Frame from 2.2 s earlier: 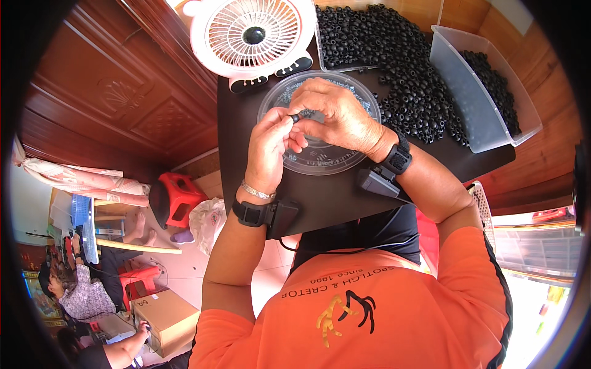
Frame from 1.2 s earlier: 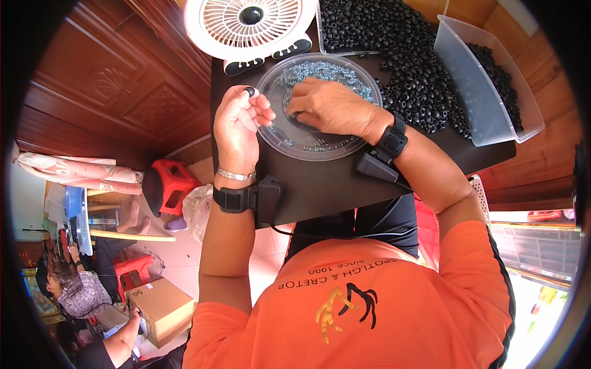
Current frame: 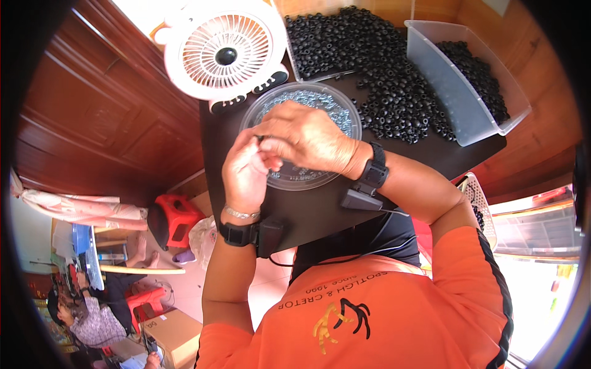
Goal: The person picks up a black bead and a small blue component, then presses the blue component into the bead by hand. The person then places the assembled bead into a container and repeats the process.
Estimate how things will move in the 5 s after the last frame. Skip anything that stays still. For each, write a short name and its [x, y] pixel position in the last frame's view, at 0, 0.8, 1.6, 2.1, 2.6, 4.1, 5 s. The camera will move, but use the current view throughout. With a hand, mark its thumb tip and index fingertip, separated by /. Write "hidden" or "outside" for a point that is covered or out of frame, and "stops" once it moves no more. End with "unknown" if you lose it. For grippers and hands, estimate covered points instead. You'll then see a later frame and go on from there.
black bead: [260, 139] [266, 137] [269, 138] [270, 138] [270, 138] [274, 137] [275, 142]
left hand: [249, 137]/[264, 132] [257, 139]/[268, 138] [260, 140]/[273, 140] [260, 140]/[273, 141] [258, 140]/[274, 138] [263, 141]/[278, 137] [267, 142]/[279, 140]
right hand: [268, 144]/[260, 131] [340, 76]/[337, 75] [354, 79]/[355, 79] [351, 75]/[351, 73] [282, 134]/[278, 134] [280, 134]/[270, 129] [277, 135]/[274, 133]

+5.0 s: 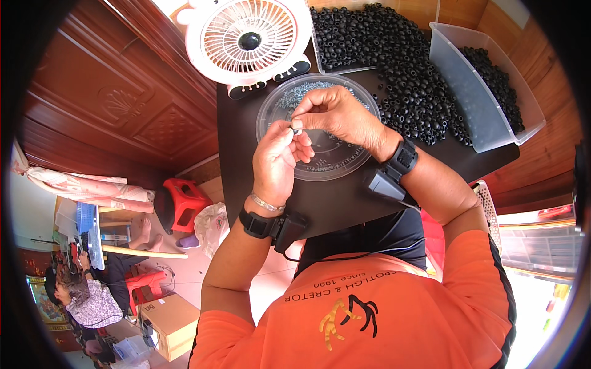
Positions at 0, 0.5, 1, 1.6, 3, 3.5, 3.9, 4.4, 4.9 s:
black bead: hidden hidden hidden hidden [373, 69] [297, 124] [298, 123] [291, 128] [290, 127]
right hand: [297, 124]/[295, 122] [298, 137]/[297, 118] [298, 139]/[295, 123] [398, 24]/[409, 13] [380, 76]/[377, 69] [304, 133]/[293, 117] [299, 137]/[296, 118] [300, 129]/[296, 123] [299, 130]/[302, 126]

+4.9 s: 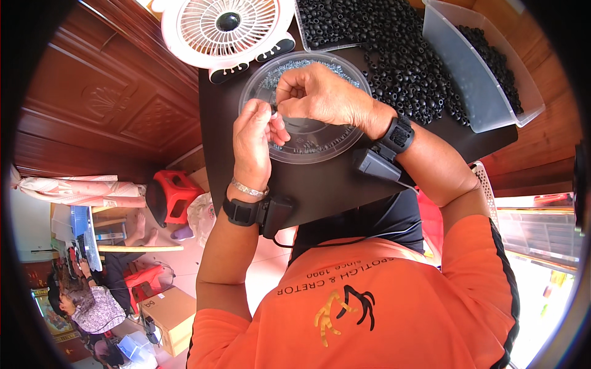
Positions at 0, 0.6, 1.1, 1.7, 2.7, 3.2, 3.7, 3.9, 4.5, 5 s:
black bead: [273, 108] [270, 106] [276, 106] [260, 104] [270, 104] stops
small blue component: hidden hidden hidden hidden [277, 98] [278, 100] [288, 75] [283, 87] [278, 96] hidden
right hand: [283, 111]/[286, 107] [285, 115]/[281, 99] [292, 105]/[282, 98] [316, 99]/[320, 92] [282, 99]/[284, 100] [283, 104]/[282, 102] [293, 80]/[287, 76] [290, 87]/[282, 84] [284, 97]/[277, 94] [283, 108]/[270, 99]

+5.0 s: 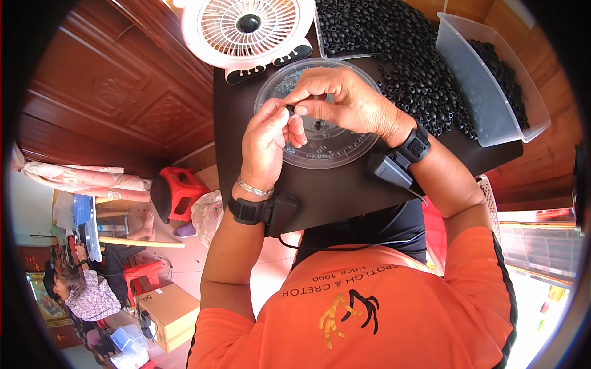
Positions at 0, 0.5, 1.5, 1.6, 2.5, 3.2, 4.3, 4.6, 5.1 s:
black bead: [290, 109] [272, 102] [271, 105] [270, 105] [274, 106] [292, 110] stops
small black cap piece: hidden hidden hidden hidden hidden [309, 87] [294, 99] stops
left hand: [281, 108]/[295, 110] [263, 103]/[278, 104] [262, 106]/[276, 109] [261, 107]/[275, 110] [266, 106]/[278, 111] [283, 109]/[297, 111] stops
right hand: [300, 113]/[288, 103] [326, 100]/[322, 94] [394, 60]/[392, 56] [392, 63]/[389, 59] [389, 61]/[387, 58] [315, 86]/[305, 84] [299, 99]/[292, 99] [299, 96]/[292, 97] [296, 100]/[291, 103]

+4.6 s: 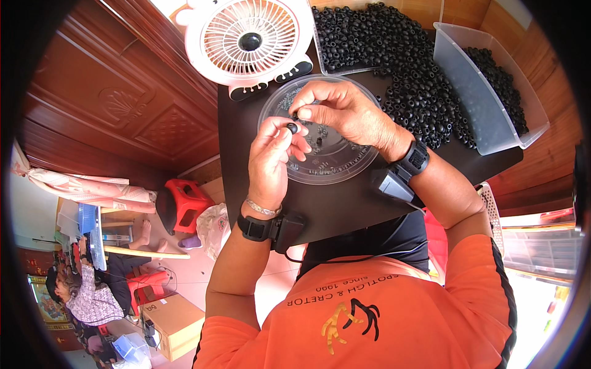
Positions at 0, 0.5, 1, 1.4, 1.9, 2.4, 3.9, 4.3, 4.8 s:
black bead: hidden hidden hidden hidden hidden hidden hidden [332, 101] [295, 127]
right hand: [300, 115]/[294, 116] [298, 119]/[293, 122] [300, 108]/[297, 113] [298, 115]/[296, 120] [295, 123]/[296, 121] [298, 140]/[295, 124] [391, 87]/[387, 83] [334, 108]/[331, 96] [299, 138]/[294, 121]

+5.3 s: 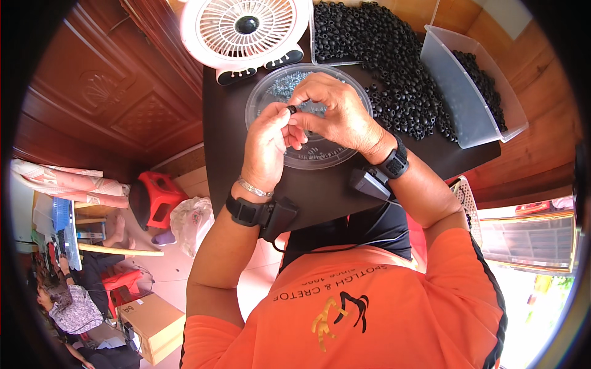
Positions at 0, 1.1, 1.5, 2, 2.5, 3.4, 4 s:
black bead: [292, 109] [269, 108] [264, 106] [270, 109] [294, 116] [286, 113] [278, 108]
small blue component: hidden hidden [303, 140] [301, 126] [299, 112] [296, 108] [294, 106]
left hand: [282, 109]/[294, 112] [259, 108]/[270, 111] [256, 107]/[268, 110] [260, 109]/[272, 111] [285, 113]/[298, 114] [275, 112]/[289, 116] [270, 108]/[284, 114]
right hand: [296, 119]/[296, 102] [309, 130]/[308, 125] [314, 137]/[312, 131] [308, 126]/[304, 122] [305, 114]/[298, 111] [297, 98]/[306, 129] [300, 111]/[297, 111]

